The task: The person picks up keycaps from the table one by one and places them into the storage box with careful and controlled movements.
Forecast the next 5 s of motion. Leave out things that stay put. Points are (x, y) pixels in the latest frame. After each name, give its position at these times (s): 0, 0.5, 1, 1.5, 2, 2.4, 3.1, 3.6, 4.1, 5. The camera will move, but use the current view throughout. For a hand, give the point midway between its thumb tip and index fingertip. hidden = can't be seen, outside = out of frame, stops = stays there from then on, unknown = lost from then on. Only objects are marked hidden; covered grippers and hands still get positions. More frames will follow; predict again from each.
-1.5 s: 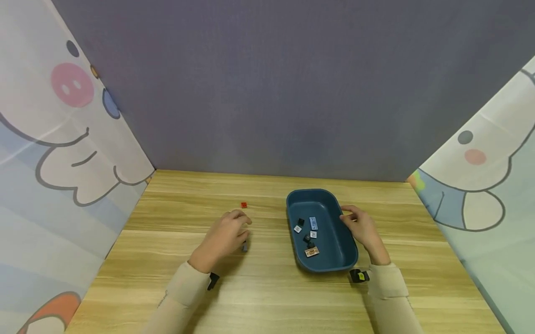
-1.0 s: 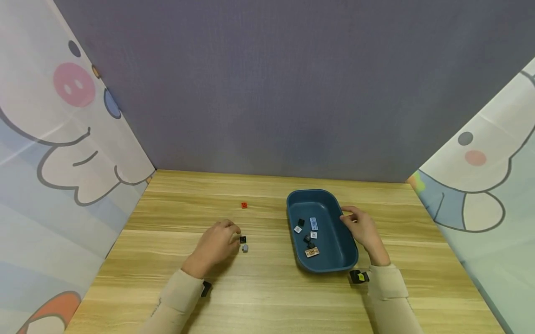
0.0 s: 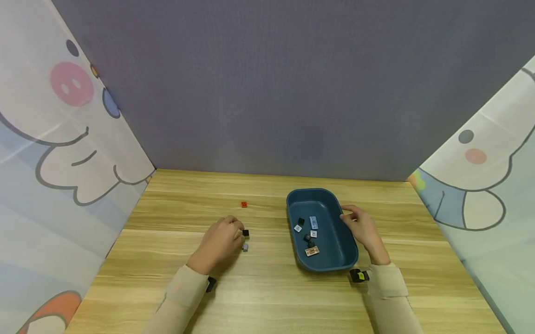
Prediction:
black keycap: (246, 233) (273, 225) (302, 230) (303, 246) stops
red keycap: (244, 204) (244, 204) (244, 204) (244, 204) (244, 204) (244, 204) (244, 204) (244, 204) (252, 206) (298, 222)
left hand: (241, 238) (269, 229) (300, 235) (301, 234) (280, 223) (255, 214) (239, 208) (239, 210) (248, 210) (295, 226)

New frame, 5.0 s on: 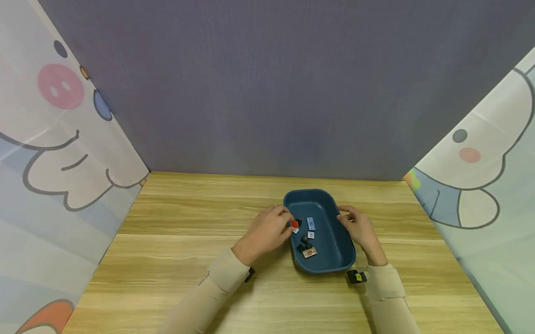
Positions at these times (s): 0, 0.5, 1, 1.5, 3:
red keycap: (295, 224) (297, 234) stops
left hand: (292, 228) (294, 230) (275, 231) (250, 241) unknown

